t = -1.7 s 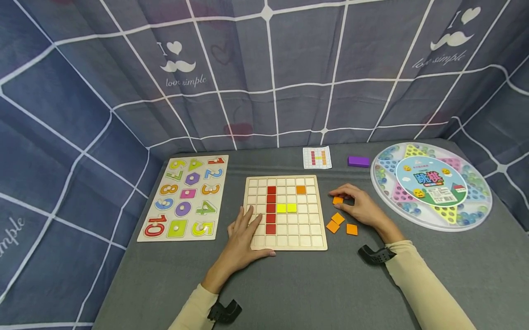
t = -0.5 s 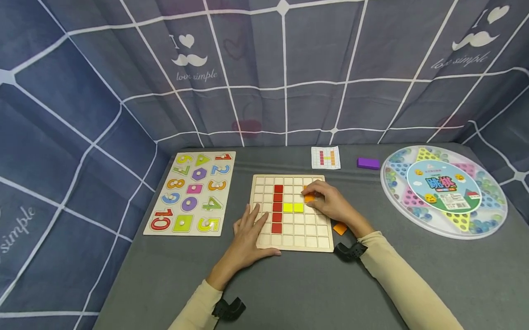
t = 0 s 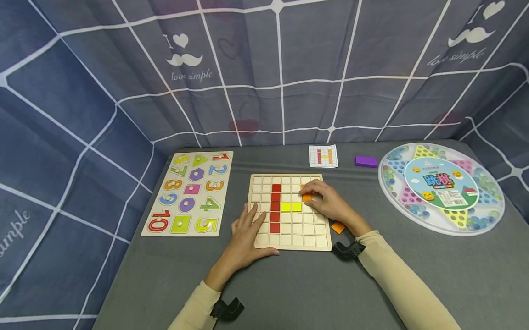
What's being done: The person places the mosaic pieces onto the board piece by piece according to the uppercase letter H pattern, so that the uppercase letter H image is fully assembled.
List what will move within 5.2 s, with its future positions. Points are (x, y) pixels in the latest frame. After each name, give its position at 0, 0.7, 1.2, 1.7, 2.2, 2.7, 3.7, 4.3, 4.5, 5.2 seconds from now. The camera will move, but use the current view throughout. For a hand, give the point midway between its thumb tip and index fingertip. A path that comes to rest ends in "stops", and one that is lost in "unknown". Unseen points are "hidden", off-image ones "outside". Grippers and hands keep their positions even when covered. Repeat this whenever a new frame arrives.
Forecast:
orange square mosaic tile: (338, 227) (338, 227) (338, 227) (338, 227) (338, 227) (338, 226) (337, 222) (337, 221) (334, 216) (307, 207)
right hand: (301, 199) (301, 200) (310, 204) (330, 217) (334, 223) (338, 227) (338, 224) (338, 223) (335, 219) (309, 211)

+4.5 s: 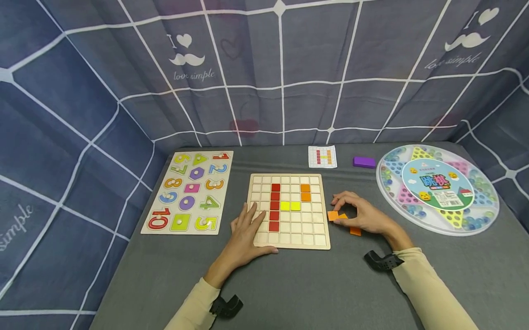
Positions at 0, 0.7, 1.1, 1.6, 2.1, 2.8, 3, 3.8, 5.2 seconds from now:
orange square mosaic tile: (333, 215) (306, 206) stops
orange square mosaic tile: (343, 217) (343, 217) (343, 217) (343, 217) (343, 217) (343, 220) (342, 219) (338, 217) (306, 216)
right hand: (334, 218) (308, 210) (308, 211) (309, 210) (332, 216) (341, 222) unknown

